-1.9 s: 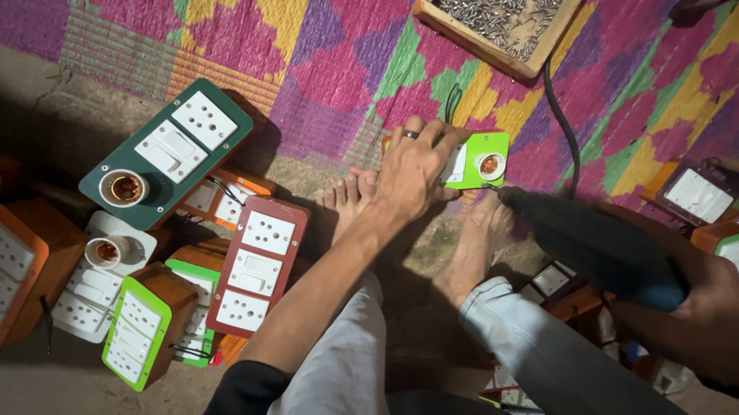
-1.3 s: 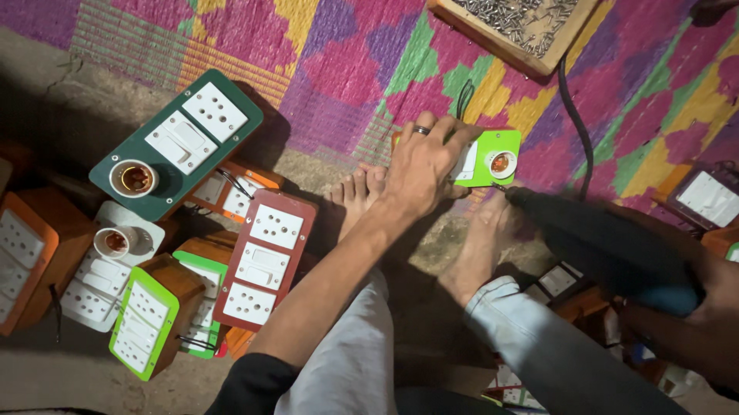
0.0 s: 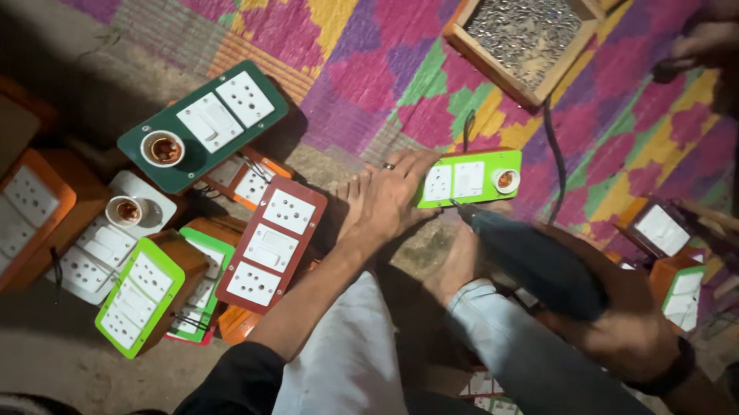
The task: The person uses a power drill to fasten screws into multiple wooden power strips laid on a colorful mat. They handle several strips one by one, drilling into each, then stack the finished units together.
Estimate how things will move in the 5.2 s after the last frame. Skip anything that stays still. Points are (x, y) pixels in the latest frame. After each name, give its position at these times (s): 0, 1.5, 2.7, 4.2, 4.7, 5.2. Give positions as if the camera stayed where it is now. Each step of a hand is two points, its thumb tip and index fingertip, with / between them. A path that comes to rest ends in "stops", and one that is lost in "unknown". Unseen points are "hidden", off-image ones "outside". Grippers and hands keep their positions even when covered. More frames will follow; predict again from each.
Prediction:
blue power drill: (537, 265) (503, 276) (553, 212) (532, 203) (560, 189) (612, 191)
right hand: (543, 315)/(547, 228) (537, 325)/(516, 249) (571, 267)/(563, 185) (548, 252)/(536, 165) (573, 238)/(570, 169) (621, 227)/(630, 176)

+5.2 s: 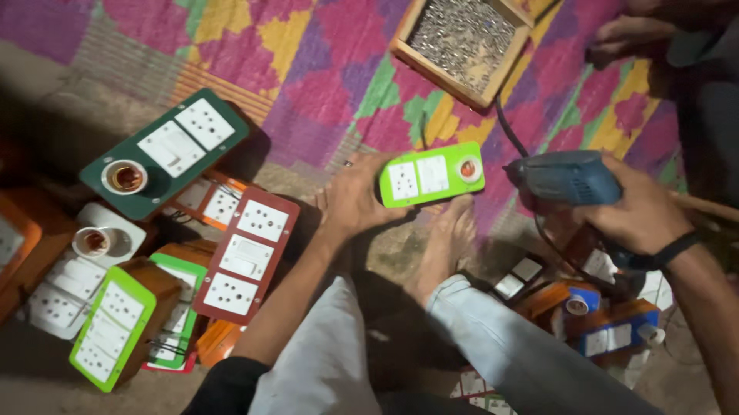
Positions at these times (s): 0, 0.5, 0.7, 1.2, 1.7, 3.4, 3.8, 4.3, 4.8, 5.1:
blue power drill: (568, 181) (582, 191) (577, 204) (558, 214) (558, 213) hidden hidden hidden hidden (469, 242)
lime green power strip with bulb holder: (432, 174) (427, 177) (425, 177) (423, 178) (423, 176) (399, 153) (197, 220) (42, 242) outside outside
dark green power strip with bulb holder: (165, 153) (165, 153) (165, 153) (165, 153) (165, 153) (165, 153) (165, 153) (165, 153) (251, 171) hidden
left hand: (406, 206)/(394, 154) (397, 205)/(387, 153) (387, 206)/(389, 156) (387, 205)/(387, 158) (388, 205)/(384, 153) (399, 152)/(400, 137) (153, 301)/(119, 298) outside outside unknown
right hand: (581, 214)/(582, 166) (590, 231)/(593, 196) (577, 246)/(569, 197) (549, 249)/(564, 189) (537, 243)/(549, 194) (508, 172)/(506, 147) (309, 175)/(307, 153) (264, 205)/(269, 200) (355, 212)/(353, 217) outside

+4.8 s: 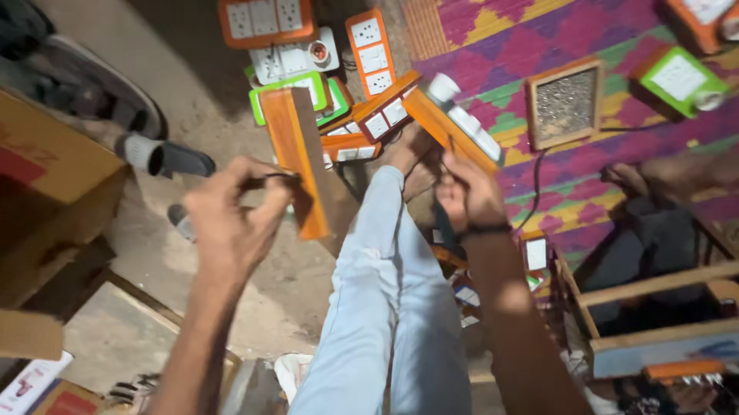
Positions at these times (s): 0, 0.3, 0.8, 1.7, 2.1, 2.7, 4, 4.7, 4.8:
lime green power strip with bulb holder: (297, 161) (354, 174) (296, 203) hidden hidden hidden (229, 105) (219, 105) (223, 109)
dark green power strip with bulb holder: (453, 124) (468, 178) (293, 169) (199, 121) (208, 136) (234, 139) (225, 72) stops
orange power strip: (266, 18) (266, 18) (266, 18) (268, 28) (238, 98) (281, 165) (291, 85) (270, 89) (277, 90)
maroon power strip: (390, 110) (390, 110) (390, 110) (390, 110) (390, 110) (390, 110) (339, 184) (314, 163) (318, 163)
left hand: (275, 177)/(274, 176) (343, 224)/(354, 236) (296, 213)/(301, 224) (215, 164)/(231, 167) (243, 165)/(258, 178) (240, 184)/(253, 188) (250, 157)/(270, 160) (247, 141)/(253, 158) (256, 151)/(262, 158)
right hand: (452, 158)/(448, 158) (435, 241)/(430, 238) (301, 230)/(303, 224) (281, 75)/(288, 74) (233, 163)/(234, 161) (258, 243)/(252, 221) (334, 210)/(345, 185) (309, 193)/(322, 156) (309, 194)/(325, 156)

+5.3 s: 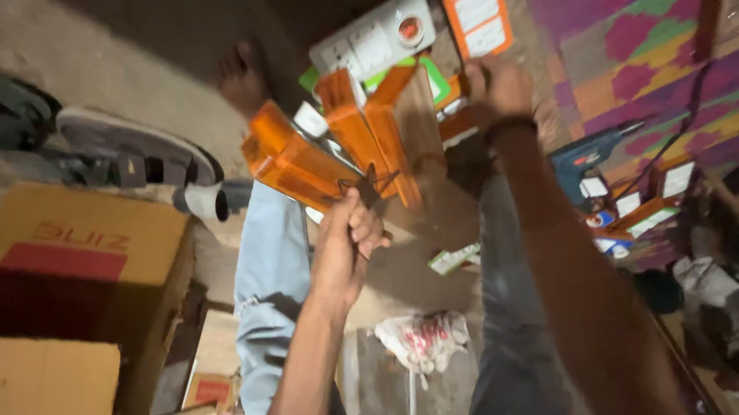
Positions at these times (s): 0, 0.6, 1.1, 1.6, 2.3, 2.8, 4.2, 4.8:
lime green power strip with bulb holder: (289, 179) (313, 185) (303, 171) (279, 178) (259, 189) (288, 156) (238, 194) (272, 204)
dark green power strip with bulb holder: (303, 148) (315, 158) (326, 136) (305, 144) (265, 156) (322, 130) (239, 162) (278, 166)
orange power strip: (352, 127) (369, 107) (375, 116) (357, 193) (358, 190) (373, 157) hidden hidden
orange power strip: (478, 23) outside (427, 110) (389, 161) (351, 128) (418, 136) (306, 113) (334, 127)
maroon power strip: (406, 127) (442, 140) (403, 111) hidden hidden hidden hidden hidden
orange power strip with bulb holder: (448, 132) (448, 132) (448, 132) (448, 132) (533, 193) (467, 224) (360, 182) (401, 174)
dark brown wooden power strip: (455, 106) (455, 106) (455, 106) (455, 106) (455, 106) hidden (439, 114) (495, 149)
left hand: (349, 189)/(348, 226) (344, 192)/(355, 228) (390, 213)/(400, 194) (335, 192)/(347, 221) (318, 188)/(333, 218) (387, 212)/(387, 219) (280, 201)/(300, 216) (345, 192)/(368, 192)
right hand: (472, 66)/(468, 69) (462, 52)/(470, 38) (428, 195)/(430, 185) (450, 221)/(457, 209) (562, 198)/(537, 146) (485, 251)/(476, 200) (442, 134)/(451, 121) (471, 229)/(471, 213)

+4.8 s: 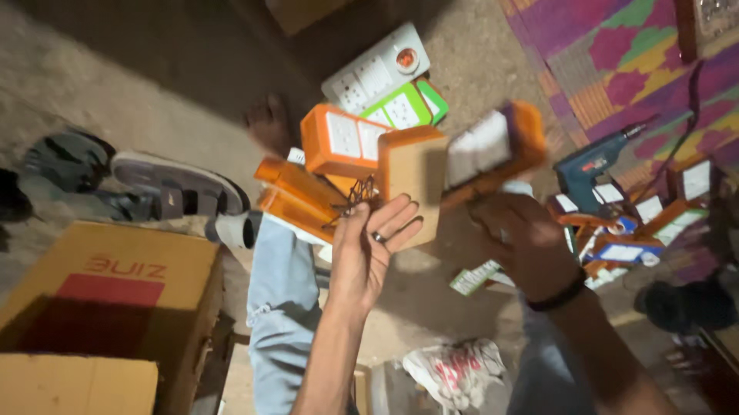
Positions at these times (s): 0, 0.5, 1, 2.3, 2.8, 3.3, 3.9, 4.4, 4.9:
lime green power strip with bulb holder: (296, 219) (269, 236) (232, 233) (239, 240) (259, 233) (277, 220) (267, 226) (209, 246) (230, 245)
dark green power strip with bulb holder: (300, 184) (277, 195) (214, 206) (237, 210) (257, 193) (280, 179) (268, 185) (208, 223) (224, 220)
orange power strip: (346, 141) (320, 153) (249, 152) (237, 151) (292, 135) (326, 123) (308, 134) (192, 163) (213, 159)
lime green power strip: (398, 111) (398, 111) (398, 111) (446, 151) (433, 163) (421, 198) (412, 201) (317, 203) (336, 190)
green power strip: (432, 101) (432, 101) (432, 101) (432, 101) (432, 101) (432, 101) (432, 101) (416, 124) (462, 155)
orange power strip with bulb holder: (411, 184) (362, 184) hidden (279, 170) (331, 173) (360, 170) (343, 178) (242, 182) (262, 176)
dark brown wooden power strip: (491, 150) (435, 153) (322, 188) (360, 112) (404, 121) (440, 149) (421, 147) (297, 125) (324, 117)
left hand: (360, 203)/(382, 203) (373, 220)/(371, 209) (274, 221)/(275, 231) (287, 234)/(297, 181) (332, 224)/(340, 193) (401, 234)/(361, 206) (376, 229)/(341, 193) (241, 226)/(254, 211) (288, 220)/(272, 202)
right hand: (480, 229)/(478, 213) (389, 231)/(386, 226) (454, 188)/(443, 187) (442, 205)/(442, 193) (431, 215)/(441, 213) (412, 234)/(428, 241) (408, 243)/(420, 239) (412, 143)/(429, 137) (433, 172)/(479, 134)

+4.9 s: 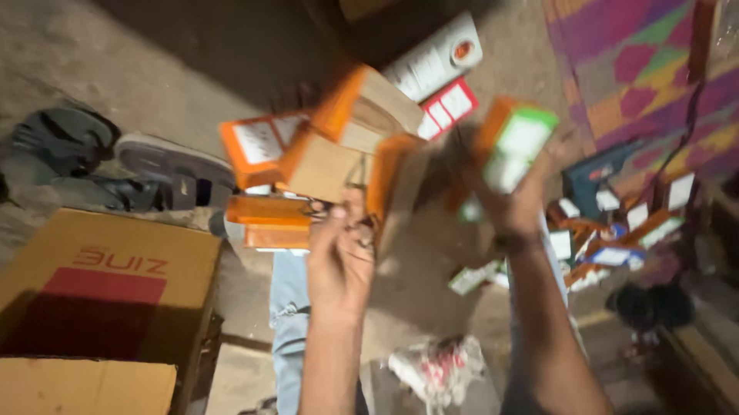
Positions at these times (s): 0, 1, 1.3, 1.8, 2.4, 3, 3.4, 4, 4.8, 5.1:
lime green power strip with bulb holder: (277, 237) (264, 227) (254, 234) (282, 239) (288, 194) (255, 218) (234, 244) (251, 243) hidden hidden
dark green power strip with bulb holder: (271, 211) (256, 195) (248, 204) (270, 206) (293, 145) (245, 188) (219, 221) (227, 222) hidden hidden
orange power strip: (263, 146) (288, 131) (255, 134) (277, 131) (342, 76) (292, 117) (261, 131) (207, 155) (200, 157) (174, 164)
green power strip: (508, 156) (431, 201) (408, 187) (432, 136) (489, 92) (412, 136) (385, 130) (377, 133) (371, 150) (353, 151)
white power strip with bulb holder: (431, 60) (431, 60) (429, 67) (529, 153) (513, 177) (411, 196) (351, 202) (325, 197) (313, 214) (289, 224)
orange power strip with bulb holder: (321, 167) (336, 170) (304, 170) (341, 143) (406, 132) (327, 154) hidden hidden hidden hidden
dark brown wooden power strip: (369, 110) (393, 127) (358, 120) (377, 81) (384, 92) (390, 102) (310, 128) (288, 101) (278, 108) (247, 118)
red power strip with wooden back: hidden outside outside outside outside hidden hidden (455, 154) (435, 115) (435, 114)
left hand: (339, 214)/(320, 194) (352, 225)/(333, 193) (313, 225)/(308, 200) (394, 207)/(374, 189) (439, 204)/(384, 164) (370, 215)/(344, 175) (312, 236)/(293, 212) (295, 244)/(271, 200) (279, 268)/(261, 203) (262, 272)/(246, 211)
right hand: (470, 171)/(521, 136) (476, 91)/(472, 92) (403, 51)/(447, 71) (482, 217)/(571, 144) (459, 233)/(540, 158) outside outside (457, 184)/(442, 185) (410, 118)/(414, 116) (403, 116)/(405, 115)

